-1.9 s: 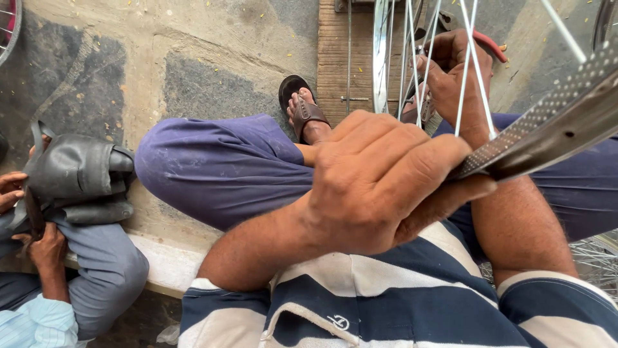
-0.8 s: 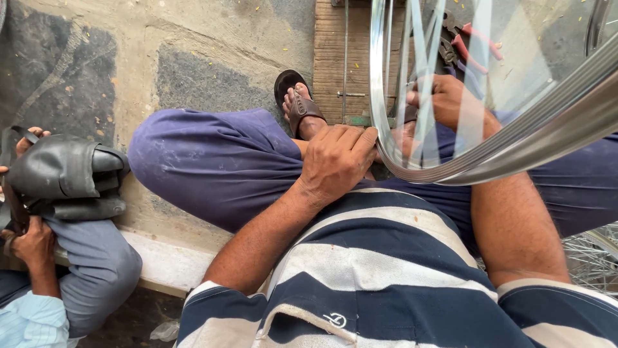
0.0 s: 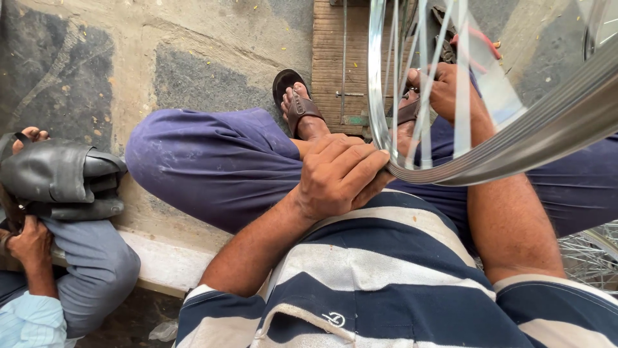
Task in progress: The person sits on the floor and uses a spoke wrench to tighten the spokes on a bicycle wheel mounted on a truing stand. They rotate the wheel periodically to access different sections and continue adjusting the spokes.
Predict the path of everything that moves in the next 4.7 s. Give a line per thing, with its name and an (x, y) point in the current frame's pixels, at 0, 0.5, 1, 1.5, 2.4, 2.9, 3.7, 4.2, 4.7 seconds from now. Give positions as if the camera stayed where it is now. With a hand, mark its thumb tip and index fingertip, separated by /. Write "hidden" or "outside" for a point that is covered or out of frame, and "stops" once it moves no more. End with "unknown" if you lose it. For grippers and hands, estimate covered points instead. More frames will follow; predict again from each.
silver spoked bicycle wheel: (488, 68) (486, 68) (488, 31) (493, 41) (464, 37) (487, 22) (500, 21) outside (522, 5)
round metal spoke wrench: hidden hidden (398, 82) (394, 86) (429, 132) (417, 105) (403, 71) (403, 67) (400, 73)
left hand: (394, 172)/(385, 153) (390, 174)/(386, 154) (413, 48)/outside (419, 50)/(404, 6) (434, 73)/(430, 49) (416, 48)/(399, 7) (401, 45)/(406, 33) (400, 90)/(413, 55) (409, 86)/(396, 50)
right hand: (410, 71)/(411, 83) (413, 73)/(412, 74) (401, 84)/(395, 63) (400, 86)/(393, 75) (446, 137)/(416, 94) (383, 82)/(396, 62) (401, 78)/(400, 55) (408, 90)/(415, 60) (407, 80)/(408, 65)

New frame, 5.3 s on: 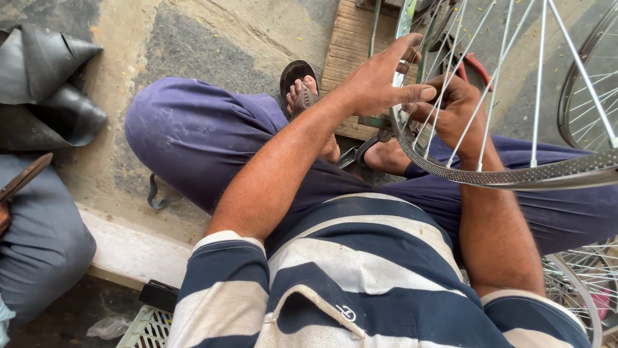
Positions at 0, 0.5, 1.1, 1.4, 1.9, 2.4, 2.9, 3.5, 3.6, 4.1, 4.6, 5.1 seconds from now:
silver spoked bicycle wheel: (507, 77) (509, 70) (505, 68) (527, 45) outside outside (502, 50) (490, 100) (493, 100) (509, 101) (479, 105) (481, 106)
round metal spoke wrench: (409, 112) (409, 106) (409, 98) (399, 111) hidden hidden hidden hidden hidden hidden hidden hidden
left hand: (429, 96)/(414, 31) (432, 94)/(418, 30) (421, 71)/(424, 50) (411, 80)/(413, 59) (391, 116)/(392, 99) (457, 83)/(451, 63) (391, 171)/(403, 144) (387, 168)/(394, 149) (393, 168)/(400, 149) (425, 189)/(431, 166) (382, 163)/(390, 135) (389, 164)/(395, 141)
right hand: (412, 104)/(420, 94) (405, 99)/(420, 103) (411, 103)/(409, 86) (411, 114)/(412, 93) (404, 112)/(402, 106) (398, 101)/(401, 96) (424, 91)/(430, 84) (429, 83)/(434, 82) (427, 85)/(432, 84) (431, 89)/(435, 86) (418, 119)/(426, 112) (405, 125)/(408, 119)

